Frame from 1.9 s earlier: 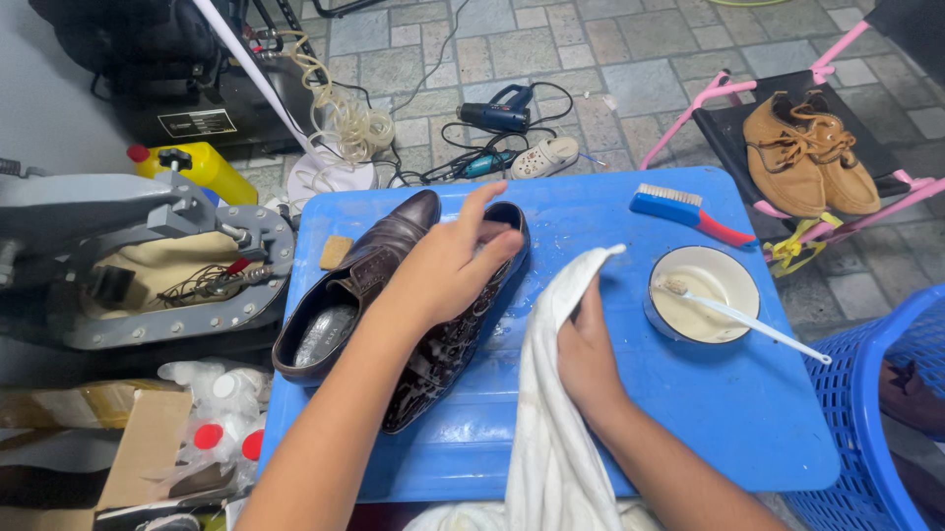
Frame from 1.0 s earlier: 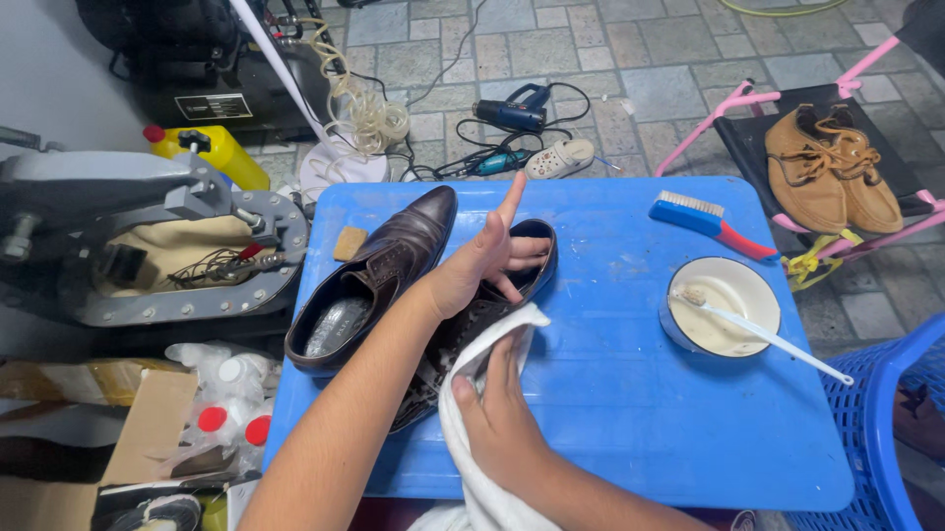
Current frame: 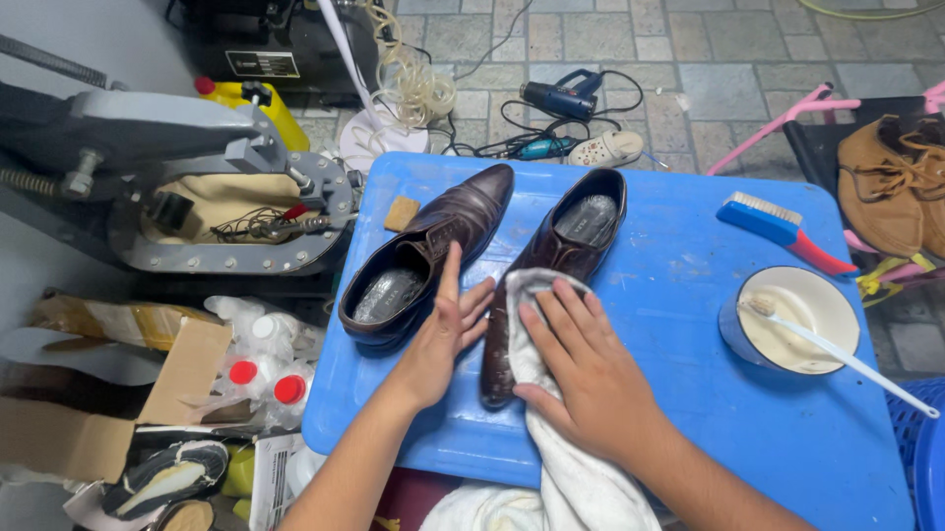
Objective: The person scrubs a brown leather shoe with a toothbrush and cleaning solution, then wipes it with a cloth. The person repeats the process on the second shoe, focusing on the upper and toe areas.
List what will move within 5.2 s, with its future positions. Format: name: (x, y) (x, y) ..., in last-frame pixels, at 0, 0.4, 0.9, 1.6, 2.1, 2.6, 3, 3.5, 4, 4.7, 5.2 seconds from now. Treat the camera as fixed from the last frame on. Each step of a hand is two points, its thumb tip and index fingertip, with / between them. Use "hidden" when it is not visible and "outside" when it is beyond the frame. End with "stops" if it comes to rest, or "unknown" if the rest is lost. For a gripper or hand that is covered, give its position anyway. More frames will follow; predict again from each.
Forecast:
dark brown leather shoe: (554, 268) (558, 277) (562, 270) (572, 276) (571, 283) (586, 296) (618, 279) (606, 312) (593, 325) (597, 321) (579, 334)
white cloth: (558, 435) (564, 450) (557, 437) (560, 434) (558, 429) (605, 432) (644, 427) (660, 455) (647, 465) (655, 473) (635, 463)
left hand: (432, 297)/(452, 239) (416, 305)/(457, 251) (516, 274)/(479, 211) (586, 262)/(568, 167) (580, 264)/(559, 173) (649, 257)/(623, 185) (645, 210)/(608, 176) (675, 251)/(614, 204) (643, 252)/(580, 212) (631, 260)/(570, 228) (560, 249)/(537, 233)
right hand: (519, 388)/(529, 304) (521, 393)/(499, 339) (541, 415)/(521, 350) (544, 444)/(517, 374) (557, 435)/(524, 382) (599, 433)/(582, 388) (642, 426)/(640, 381) (650, 403)/(679, 365) (634, 422)/(663, 389) (658, 414)/(679, 397) (627, 447)/(623, 376)

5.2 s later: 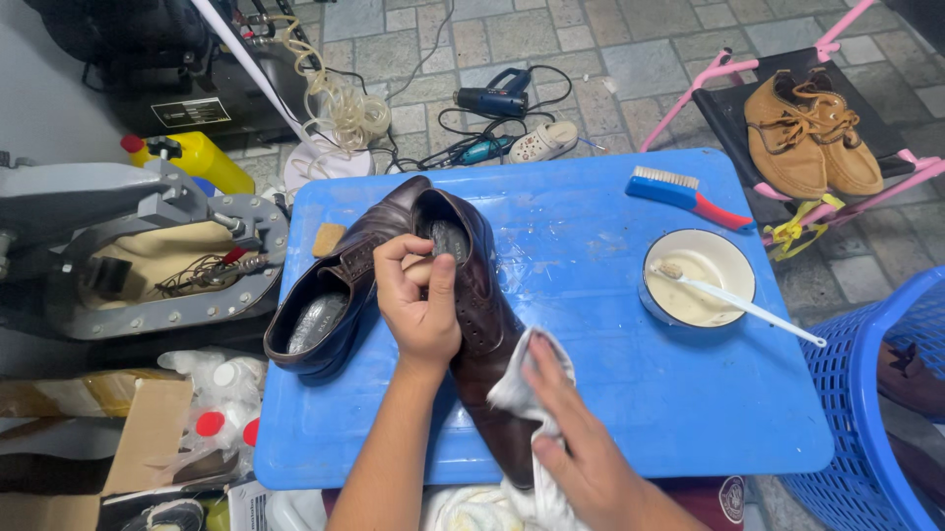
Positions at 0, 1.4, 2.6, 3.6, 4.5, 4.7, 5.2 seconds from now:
dark brown leather shoe: (480, 336) (473, 347) (489, 335) (492, 322) (473, 377) (476, 377) (480, 362)
white cloth: (546, 450) (521, 456) (480, 443) (483, 456) (494, 444) (529, 434) (532, 435)
left hand: (448, 259)/(426, 247) (489, 281)/(478, 243) (484, 271)/(481, 256) (466, 262)/(469, 245) (416, 277)/(498, 272) (405, 294)/(475, 239) (406, 268)/(476, 227)
right hand: (539, 436)/(529, 368) (513, 377)/(507, 355) (438, 521)/(430, 496) (473, 471)/(482, 448) (483, 458)/(473, 370) (499, 367)/(506, 284) (528, 362)/(521, 316)

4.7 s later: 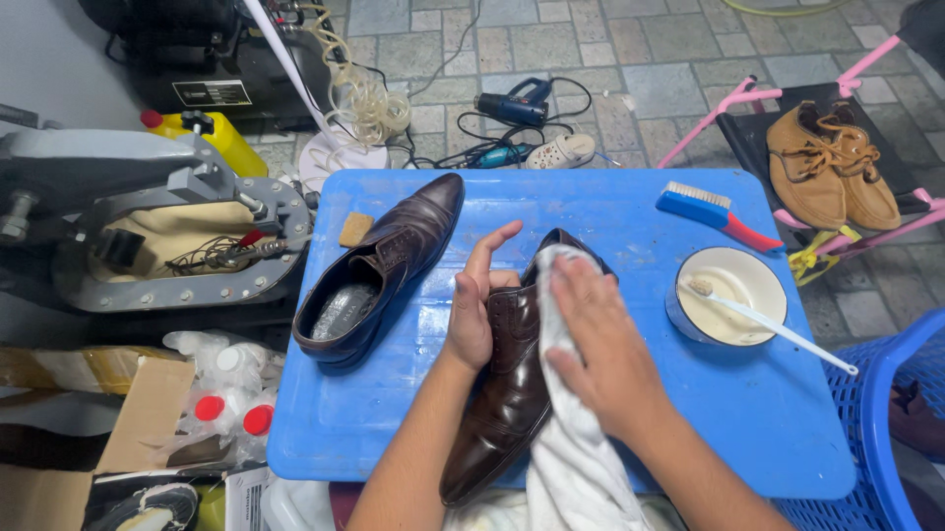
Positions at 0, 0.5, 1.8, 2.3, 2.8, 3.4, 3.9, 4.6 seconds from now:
dark brown leather shoe: (514, 369) (515, 355) (508, 352) (506, 353) (495, 355) (490, 362) (447, 370) (480, 357)
left hand: (454, 279)/(516, 232) (453, 254)/(516, 221) (475, 242)/(524, 233) (480, 243)/(523, 233) (465, 241)/(513, 236) (477, 248)/(516, 240) (430, 261)/(473, 250) (491, 281)/(493, 244)
right hand: (541, 359)/(550, 278) (566, 358)/(563, 311) (578, 345)/(565, 310) (554, 352)/(559, 319) (534, 392)/(530, 324) (625, 344)/(617, 321) (552, 336)/(549, 286) (580, 309)/(576, 276)

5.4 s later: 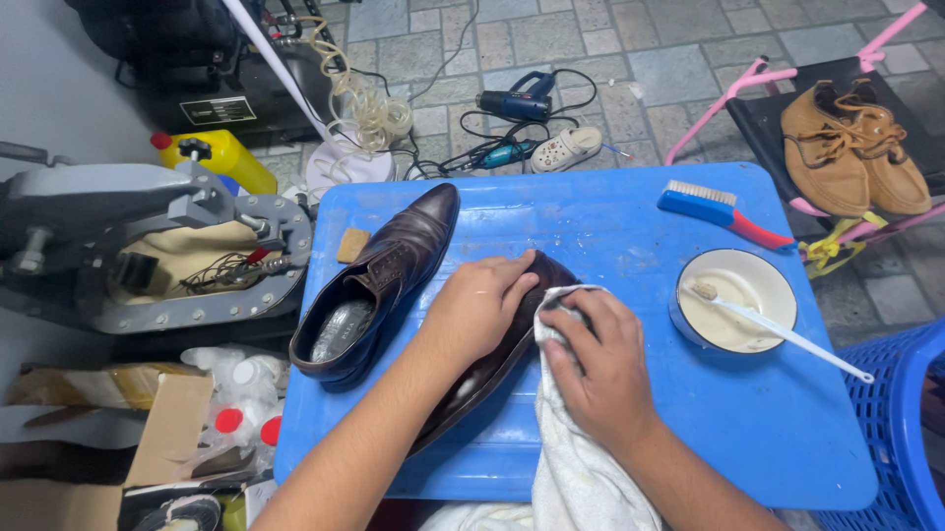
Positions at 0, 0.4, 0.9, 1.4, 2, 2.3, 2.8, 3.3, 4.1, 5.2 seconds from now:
dark brown leather shoe: (495, 361) (487, 366) (493, 381) (461, 373) (462, 369) (463, 379) (463, 362) (455, 354) (446, 371) (455, 361)
white cloth: (573, 450) (568, 447) (575, 425) (576, 434) (576, 441) (586, 443) (603, 419) (577, 452) (575, 446) (579, 455)
left hand: (534, 278)/(534, 256) (528, 275)/(527, 255) (561, 290)/(558, 265) (552, 362)/(550, 330) (553, 343)/(545, 340) (552, 387)/(535, 396) (496, 344)/(489, 337) (498, 321)/(491, 313) (544, 359)/(531, 353) (462, 381)/(430, 335)
right hand: (546, 353)/(544, 323) (535, 353)/(534, 319) (576, 320)/(588, 262) (593, 343)/(574, 283) (562, 361)/(559, 307) (586, 345)/(561, 302) (647, 323)/(608, 290) (551, 380)/(575, 287) (578, 357)/(570, 288) (605, 367)/(574, 312)

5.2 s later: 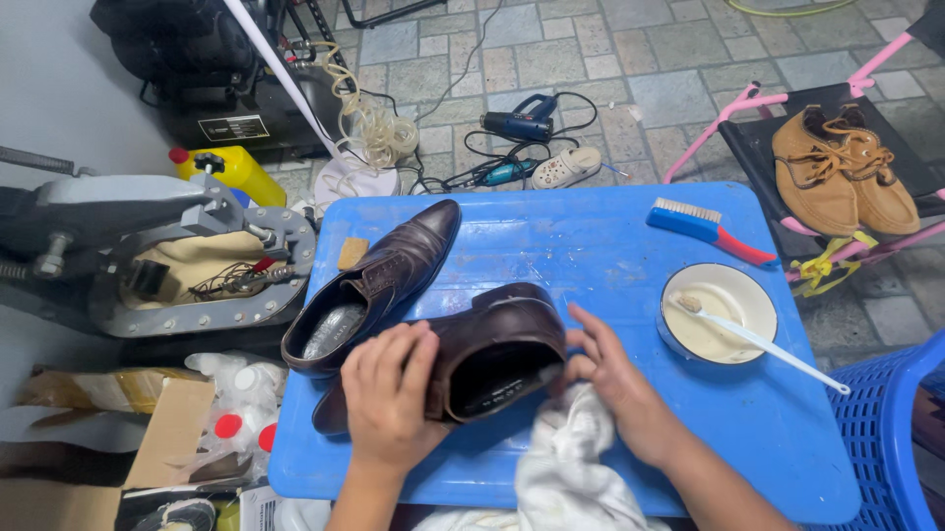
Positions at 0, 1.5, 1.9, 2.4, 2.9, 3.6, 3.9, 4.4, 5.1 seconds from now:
dark brown leather shoe: (450, 361) (424, 366) (425, 379) (407, 403) (403, 409) (413, 397) (412, 402) (414, 400) (416, 410)
white cloth: (569, 457) (590, 461) (599, 450) (582, 412) (546, 448) (555, 435) (547, 438) (547, 419) (482, 390)
left hand: (457, 382)/(426, 334) (438, 397)/(417, 330) (428, 423)/(425, 341) (434, 462)/(431, 357) (472, 416)/(380, 326) (473, 410)/(391, 320) stops
right hand: (594, 371)/(569, 320) (624, 406)/(628, 368) (631, 445)/(662, 424) (629, 311)/(628, 294) (487, 369)/(459, 330) (536, 372)/(522, 351) (516, 376)/(505, 360) (506, 362)/(474, 352) (477, 399)/(450, 352)

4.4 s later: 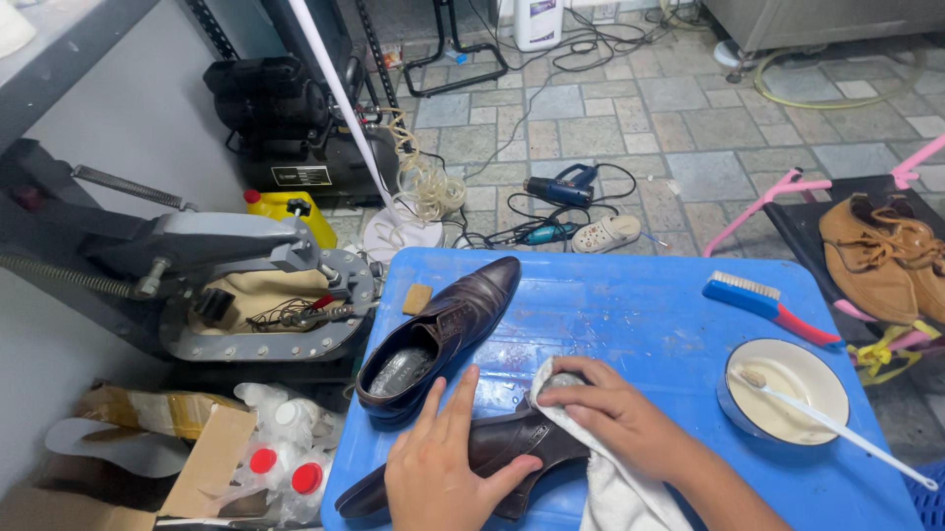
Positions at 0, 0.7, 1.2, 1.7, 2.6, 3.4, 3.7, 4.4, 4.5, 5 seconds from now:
dark brown leather shoe: (480, 447) (480, 458) (481, 452) (483, 452) (491, 428) (501, 424) (500, 420) (524, 406) (524, 403) (524, 396)
white cloth: (613, 479) (545, 443) (551, 426) (573, 407) (626, 457) (552, 483) (558, 486) (584, 455) stops
left hand: (536, 470)/(467, 362) (535, 467)/(462, 364) (535, 472)/(460, 368) (535, 467)/(461, 369) (488, 456)/(414, 382) (503, 461)/(426, 391) (482, 437)/(459, 417) (494, 450)/(462, 413) (492, 464)/(461, 412) (483, 472)/(464, 422)
right hand: (570, 417)/(538, 404) (541, 452)/(515, 402) (550, 445)/(527, 398) (543, 451)/(529, 419) (663, 387)/(649, 371) (527, 414)/(523, 376) (529, 414)/(522, 389) (484, 452)/(474, 419) (480, 463)/(463, 432) (471, 478)/(452, 445)

